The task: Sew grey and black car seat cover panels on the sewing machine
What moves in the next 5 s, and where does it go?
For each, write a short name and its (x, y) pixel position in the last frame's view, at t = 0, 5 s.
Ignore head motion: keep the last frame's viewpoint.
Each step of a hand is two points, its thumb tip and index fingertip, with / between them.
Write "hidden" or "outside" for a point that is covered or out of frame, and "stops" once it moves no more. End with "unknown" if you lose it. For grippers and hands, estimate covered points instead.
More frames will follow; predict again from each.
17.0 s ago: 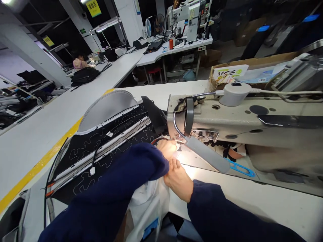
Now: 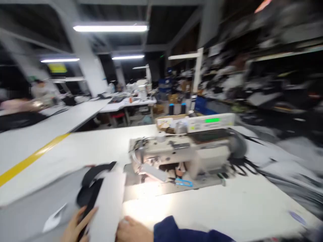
grey and black car seat cover: (86, 205) outside
left hand: (85, 230)/(96, 210) (123, 189)/(123, 191)
right hand: outside (124, 230)/(126, 199)

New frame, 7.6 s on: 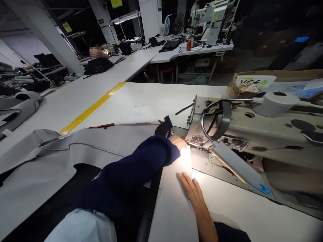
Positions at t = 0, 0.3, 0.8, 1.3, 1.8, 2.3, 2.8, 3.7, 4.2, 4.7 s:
grey and black car seat cover: (126, 182) (119, 187) (128, 182) (127, 181) (125, 181) (123, 178) (139, 164) (173, 153) (191, 148) (191, 148)
left hand: (184, 147)/(183, 149) (185, 146)/(184, 147) (167, 185)/(165, 161) (176, 187)/(174, 165) (191, 181)/(185, 162) (184, 156)/(183, 156) (192, 171)/(187, 156) unknown
right hand: (178, 197)/(180, 177) (179, 196)/(180, 174) (188, 199)/(186, 192) (179, 203)/(172, 200) (181, 202)/(177, 204) (188, 193)/(185, 175) (206, 217)/(200, 225) (264, 177)/(259, 173) (253, 180)/(250, 173) outside

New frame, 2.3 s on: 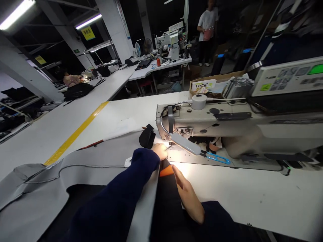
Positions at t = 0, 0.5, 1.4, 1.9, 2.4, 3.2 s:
grey and black car seat cover: (114, 178) (127, 167) (154, 151) (167, 143) stops
bunch of long black straps: hidden hidden hidden (221, 150) (303, 179) (288, 188)
left hand: (166, 153)/(166, 153) (175, 164)/(170, 153) unknown
right hand: (172, 180)/(168, 167) (187, 194)/(185, 203) (222, 152)/(220, 150) (217, 157)/(215, 152) (293, 191)/(283, 192) (312, 179)/(313, 186)

